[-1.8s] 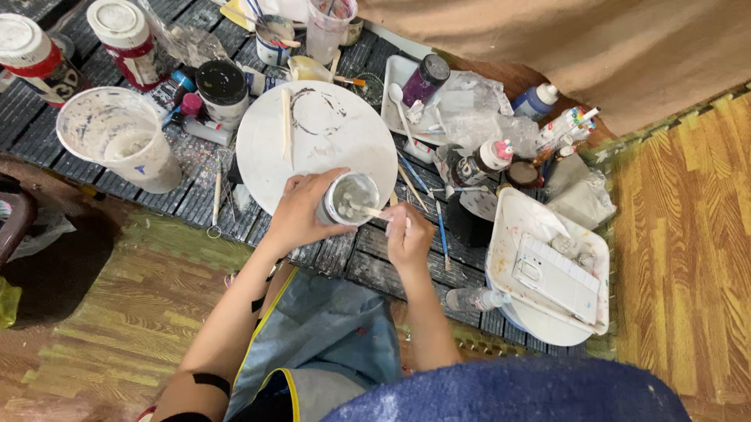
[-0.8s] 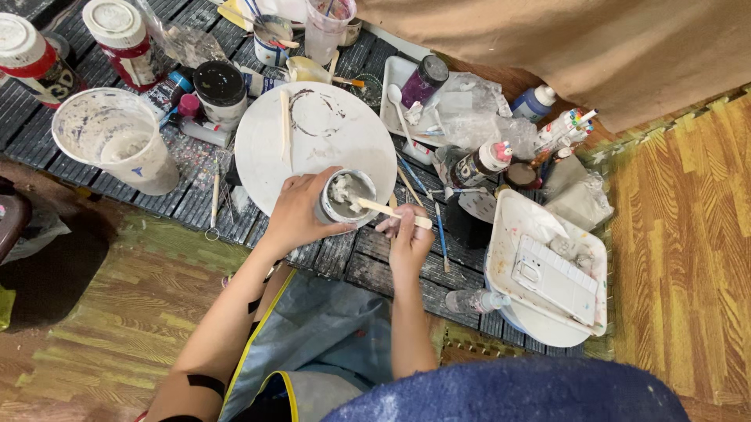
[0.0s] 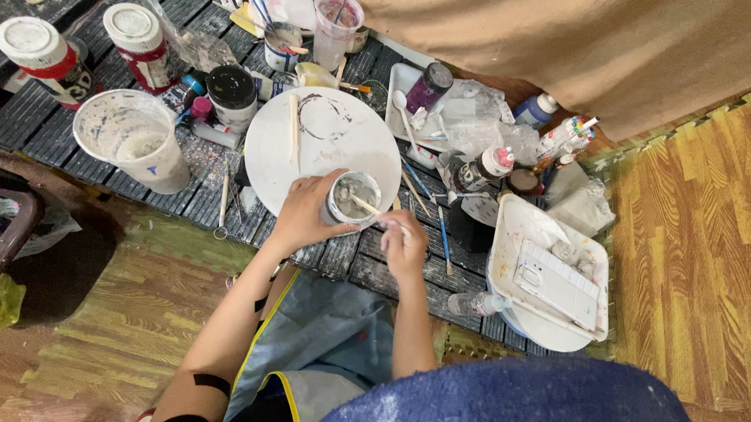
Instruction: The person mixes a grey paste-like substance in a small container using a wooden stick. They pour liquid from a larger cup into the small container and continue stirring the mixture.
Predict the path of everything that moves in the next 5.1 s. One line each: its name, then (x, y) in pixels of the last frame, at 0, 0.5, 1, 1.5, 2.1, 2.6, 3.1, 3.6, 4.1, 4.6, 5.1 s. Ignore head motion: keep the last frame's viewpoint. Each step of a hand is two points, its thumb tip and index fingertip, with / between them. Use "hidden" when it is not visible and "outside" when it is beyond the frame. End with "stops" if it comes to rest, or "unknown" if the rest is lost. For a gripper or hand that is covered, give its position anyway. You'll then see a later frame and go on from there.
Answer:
wooden stirring stick: (379, 215) (379, 210) (379, 214) (392, 208) (385, 189) (375, 189) (377, 189) (365, 194) (360, 222) (381, 210) (385, 194)
left hand: (356, 231)/(343, 170) (356, 233)/(343, 172) (355, 233)/(343, 171) (354, 231)/(345, 167) (354, 230)/(342, 169) (353, 231)/(342, 169) (349, 230)/(339, 169) (349, 231)/(338, 171) (349, 231)/(341, 170) (351, 234)/(343, 170) (355, 238)/(327, 167)
right hand: (392, 221)/(382, 219) (397, 209)/(387, 213) (394, 204)/(384, 213) (417, 207)/(401, 208) (405, 183)/(391, 189) (391, 180)/(384, 186) (394, 178)/(388, 181) (375, 186)/(369, 194) (371, 215)/(360, 223) (398, 203)/(389, 207) (413, 187)/(396, 189)

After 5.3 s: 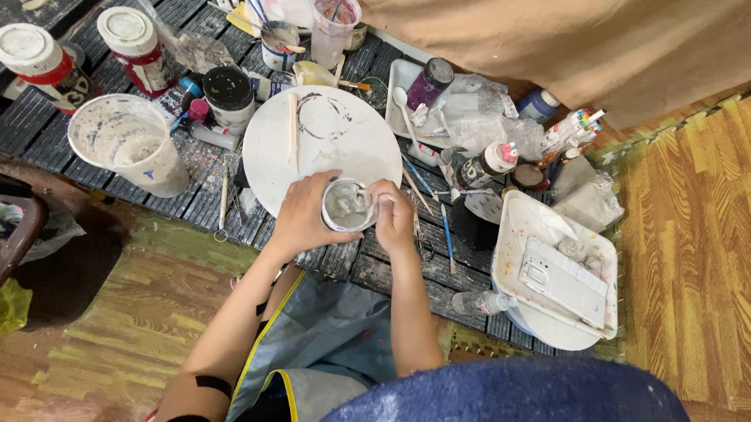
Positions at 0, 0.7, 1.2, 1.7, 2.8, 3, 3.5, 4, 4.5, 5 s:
wooden stirring stick: (371, 196) (380, 212) (373, 225) (377, 221) (378, 210) (364, 212) (353, 228) (349, 229) (404, 221) (411, 223)
right hand: (384, 195)/(375, 203) (417, 206)/(393, 219) (395, 219)/(375, 232) (409, 220)/(388, 231) (395, 220)/(380, 215) (376, 218)/(366, 223) (367, 233)/(361, 243) (364, 232)/(357, 245) (441, 213)/(421, 227) (441, 229)/(431, 221)

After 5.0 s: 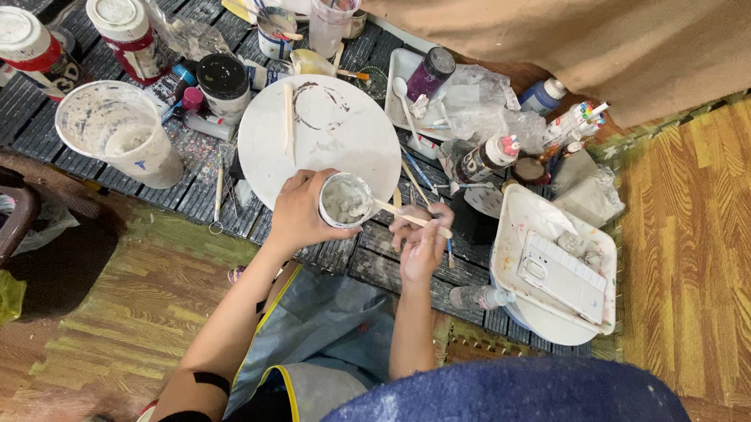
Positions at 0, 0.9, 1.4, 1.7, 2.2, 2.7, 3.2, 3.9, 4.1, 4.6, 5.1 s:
wooden stirring stick: (408, 217) (412, 220) (381, 205) (375, 216) (374, 213) (357, 214) (385, 197) (390, 201) (385, 187) (382, 198) (371, 192)
right hand: (438, 223)/(428, 214) (451, 224)/(425, 218) (393, 167)/(396, 209) (410, 193)/(386, 228) (392, 187)/(384, 219) (403, 215)/(378, 228) (409, 190)/(407, 180) (411, 196)/(412, 189) (398, 182)/(402, 175) (389, 189)/(391, 188) (382, 192)/(375, 190)

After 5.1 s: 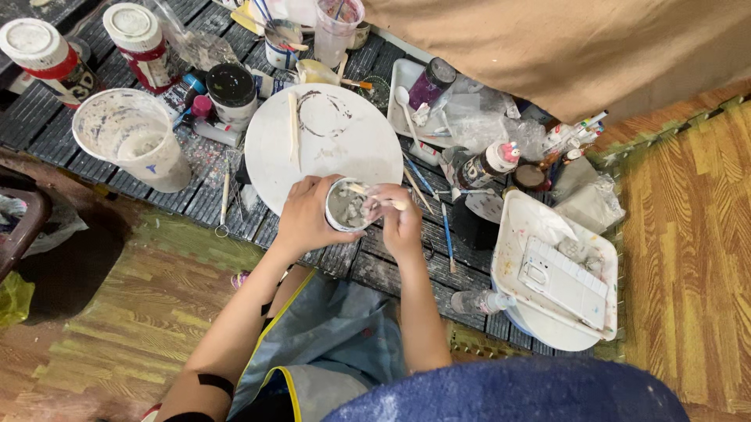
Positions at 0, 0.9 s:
wooden stirring stick: (375, 197) (379, 217)
right hand: (387, 197)/(379, 195) (396, 209)/(381, 219)

